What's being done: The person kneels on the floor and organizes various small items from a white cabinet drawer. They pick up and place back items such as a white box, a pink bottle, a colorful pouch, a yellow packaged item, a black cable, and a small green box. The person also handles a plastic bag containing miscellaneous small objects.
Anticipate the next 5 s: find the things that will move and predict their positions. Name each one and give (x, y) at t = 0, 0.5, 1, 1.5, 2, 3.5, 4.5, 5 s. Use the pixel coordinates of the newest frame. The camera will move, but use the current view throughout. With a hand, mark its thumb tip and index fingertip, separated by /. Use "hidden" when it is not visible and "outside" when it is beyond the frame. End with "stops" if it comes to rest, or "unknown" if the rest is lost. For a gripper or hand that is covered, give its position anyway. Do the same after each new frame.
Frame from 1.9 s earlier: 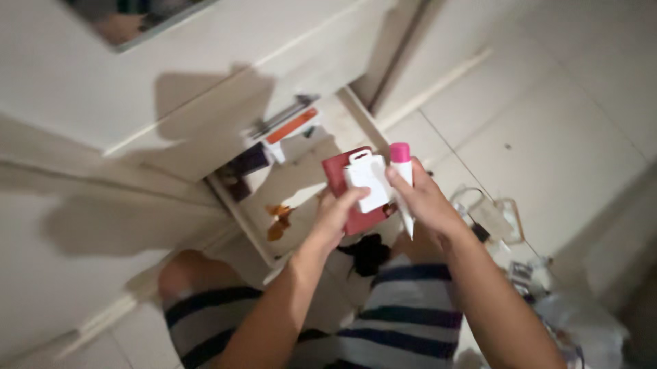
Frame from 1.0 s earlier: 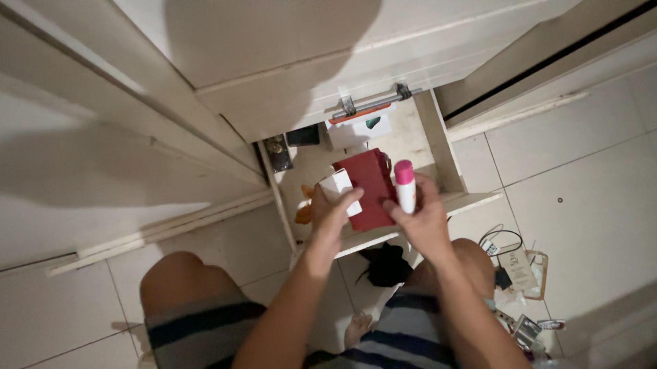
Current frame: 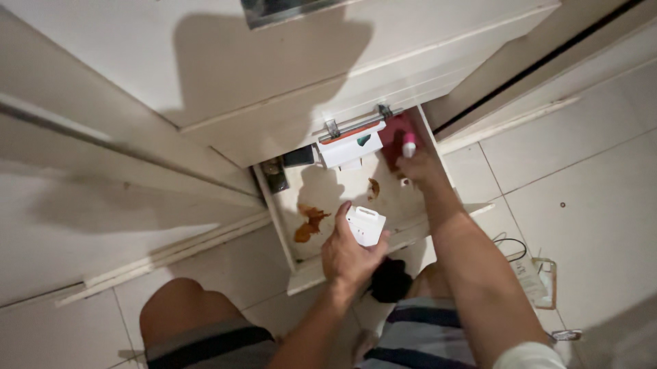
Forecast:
dark red wallet: (397, 140) (393, 133) (394, 127) stops
small white box with hang tab: (365, 227) (367, 229) (340, 237) (313, 234) (367, 175) hidden (400, 107) (400, 107)
white tube with pink cap: (409, 147) (393, 136) (311, 192) (295, 218) stops
left hand: (385, 234)/(345, 201) (386, 238)/(348, 205) (373, 241)/(323, 209) (355, 236)/(294, 216) (358, 227)/(317, 203) (382, 233)/(375, 240) (389, 235)/(379, 233) (386, 236)/(372, 236)
right hand: (399, 156)/(406, 144) (385, 149)/(385, 139) (316, 206)/(315, 187) (316, 194)/(312, 190) (382, 176)/(378, 165) (386, 127)/(401, 109) (542, 335)/(552, 335) outside

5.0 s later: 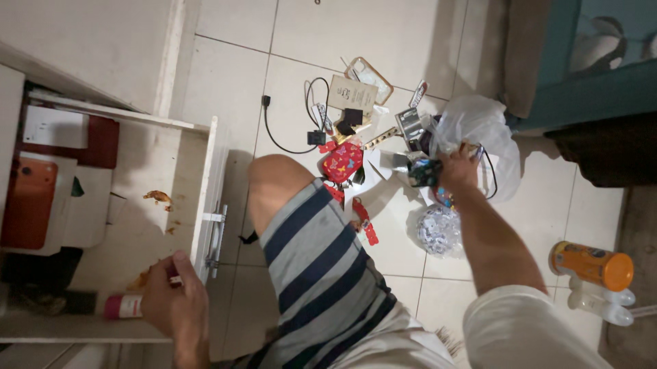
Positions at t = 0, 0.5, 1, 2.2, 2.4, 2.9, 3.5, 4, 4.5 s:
dark floral pouch: (426, 172) (436, 198) (349, 117) (124, 273) (140, 275) stops
red butterfly pouch: (342, 162) (342, 162) (342, 162) (342, 162) (342, 162) (330, 166) (292, 86) (109, 304) (108, 297)
left hand: (180, 252)/(178, 259) (184, 246)/(182, 254) (188, 257)/(176, 265) (187, 276)/(170, 281) (190, 269)/(168, 271) (223, 184)/(195, 167) (226, 194)/(197, 177) (235, 177)/(211, 170) (224, 196)/(197, 186)
right hand: (440, 171)/(440, 155) (446, 199)/(448, 189) (367, 122)/(373, 99) (250, 112)/(251, 108) (374, 119)/(376, 121) (325, 181)/(333, 152) (274, 119)/(276, 66) (137, 321)/(48, 345) (236, 157)/(233, 130)

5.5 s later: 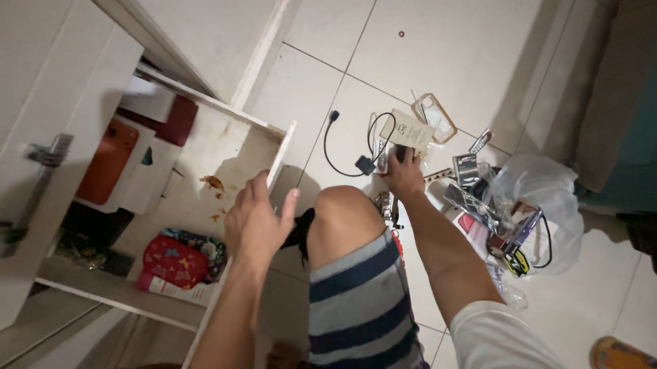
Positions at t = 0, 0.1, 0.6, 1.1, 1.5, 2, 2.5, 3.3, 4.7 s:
packet of gold hinges: hidden hidden (434, 161) (380, 153) (213, 218) (169, 258) (138, 309) (151, 324) (143, 298)
small black square piece: (402, 153) (401, 154) (458, 155) (411, 159) (188, 242) (113, 282) (110, 257) (75, 289) (75, 289)
small clear plastic bag: hidden hidden hidden (385, 181) (253, 233) (199, 265) (161, 294) (157, 298) (140, 262)
left hand: (294, 193)/(267, 173) (294, 193)/(266, 174) (288, 195)/(257, 176) (336, 229)/(309, 181) (179, 232)/(198, 200) (112, 273)/(137, 264) (70, 308)/(101, 295) (103, 315)/(129, 297) (79, 307)/(104, 270)
right hand: (381, 177)/(391, 153) (389, 175)/(391, 153) (457, 159)/(460, 157) (431, 172)/(434, 163) (246, 206)/(246, 187) (189, 229)/(184, 229) (174, 195)/(175, 197) (131, 220)/(127, 206) (109, 292)/(115, 282)

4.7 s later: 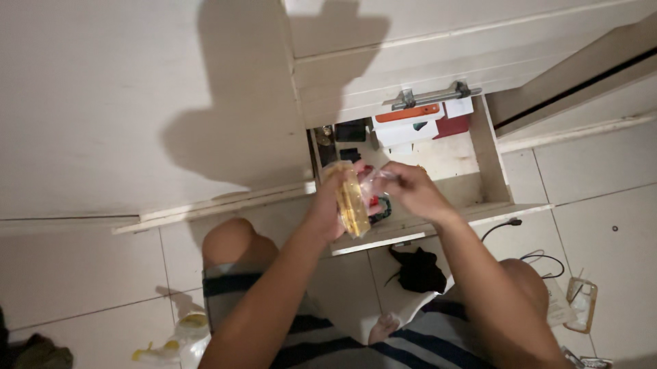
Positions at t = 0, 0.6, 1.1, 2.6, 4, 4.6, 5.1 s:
packet of gold hinges: (349, 200) (343, 203) (329, 173) (402, 180) (493, 193) (526, 218) (566, 248)
small clear plastic bag: (372, 181) (417, 168) (383, 185) (393, 162) (397, 156) (470, 223) (483, 253)
left hand: (344, 168)/(362, 164) (370, 189)/(362, 190) (356, 180)/(343, 183) (401, 217)/(388, 210) (394, 167)/(394, 163) (481, 209)/(480, 197) (498, 239)/(480, 234)
right hand: (378, 183)/(372, 180) (441, 160)/(453, 175) (409, 200)/(407, 185) (402, 182)/(402, 174) (493, 194)/(485, 189) (491, 218)/(509, 197) (522, 250)/(546, 227)

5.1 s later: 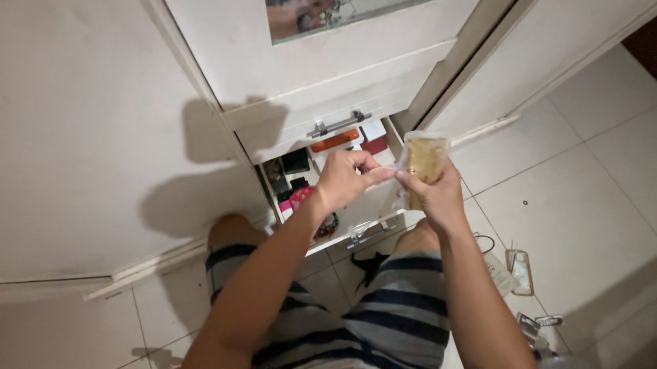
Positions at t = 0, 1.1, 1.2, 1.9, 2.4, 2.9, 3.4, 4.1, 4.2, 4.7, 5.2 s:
packet of gold hinges: (424, 164) (425, 174) (421, 172) (420, 172) (421, 172) (424, 171) (405, 166) (408, 163) (407, 162) (413, 163) (424, 175)
left hand: (387, 174)/(378, 177) (397, 189)/(395, 178) (394, 184)/(395, 173) (387, 181)/(390, 176) (385, 180)/(389, 176) (383, 179)/(387, 178) (380, 179)/(377, 177) (386, 200)/(385, 156) (393, 207)/(387, 161) (390, 205)/(387, 166) (389, 204)/(380, 166)
right hand: (400, 174)/(411, 157) (398, 177)/(411, 167) (395, 175)/(406, 165) (395, 174)/(405, 167) (396, 175)/(407, 164) (396, 175)/(403, 166) (385, 175)/(398, 158) (392, 175)/(401, 152) (391, 175)/(398, 152) (394, 179)/(399, 162) (421, 158)/(417, 156)

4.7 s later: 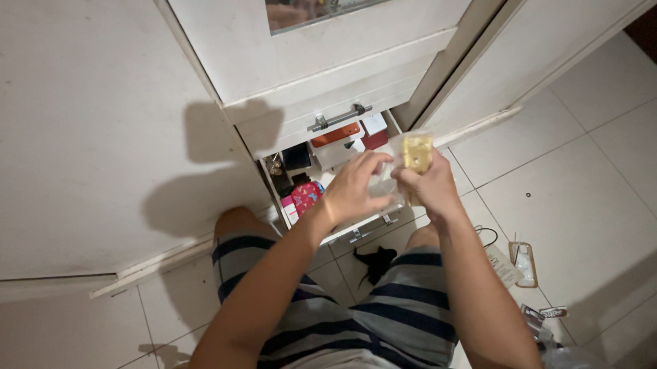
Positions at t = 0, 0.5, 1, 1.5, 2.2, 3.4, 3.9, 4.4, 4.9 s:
packet of gold hinges: (417, 157) (428, 169) (427, 160) (425, 163) (420, 167) (422, 165) (422, 163) (417, 168) (399, 180)
small clear plastic bag: (384, 182) (387, 181) (386, 187) (375, 194) (362, 216) (365, 225) (371, 231) (368, 225) (373, 235)
left hand: (394, 200)/(390, 160) (392, 199)/(383, 160) (402, 207)/(392, 163) (393, 197)/(393, 164) (392, 193)/(392, 165) (396, 192)/(397, 168) (403, 204)/(401, 161) (401, 195)/(395, 156) (406, 198)/(406, 210)
right hand: (397, 174)/(402, 156) (425, 152)/(421, 150) (435, 147)/(432, 146) (437, 151)/(433, 150) (432, 154)/(424, 151) (428, 153)/(424, 153) (429, 151)/(423, 148) (417, 163)/(419, 156) (403, 168)/(405, 148)

